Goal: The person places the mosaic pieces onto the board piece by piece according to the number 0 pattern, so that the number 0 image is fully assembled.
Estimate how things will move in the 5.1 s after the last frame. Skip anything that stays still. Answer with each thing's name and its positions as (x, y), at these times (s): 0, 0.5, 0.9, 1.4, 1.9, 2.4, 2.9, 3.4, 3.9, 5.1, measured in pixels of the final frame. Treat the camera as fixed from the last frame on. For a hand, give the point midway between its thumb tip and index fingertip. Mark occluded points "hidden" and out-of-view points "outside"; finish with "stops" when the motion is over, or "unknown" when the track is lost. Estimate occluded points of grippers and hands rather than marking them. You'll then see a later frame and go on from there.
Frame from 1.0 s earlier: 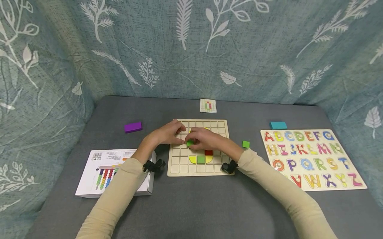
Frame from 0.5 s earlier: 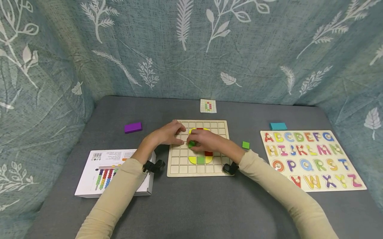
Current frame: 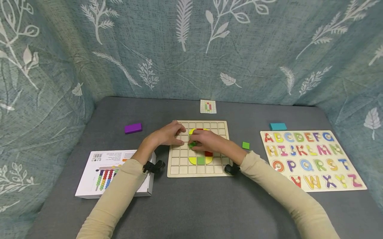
right hand: (184, 147) (186, 148) (203, 155) (233, 149) (235, 146) (233, 147) (233, 147) (233, 147) (233, 147) (230, 145)

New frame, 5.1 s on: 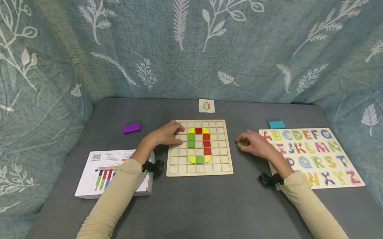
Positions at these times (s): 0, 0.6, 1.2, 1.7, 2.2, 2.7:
green square mosaic tile: (241, 143) (232, 141) (201, 146) (188, 152) (188, 155) hidden
right hand: (229, 144) (221, 142) (192, 148) (179, 154) (178, 157) unknown

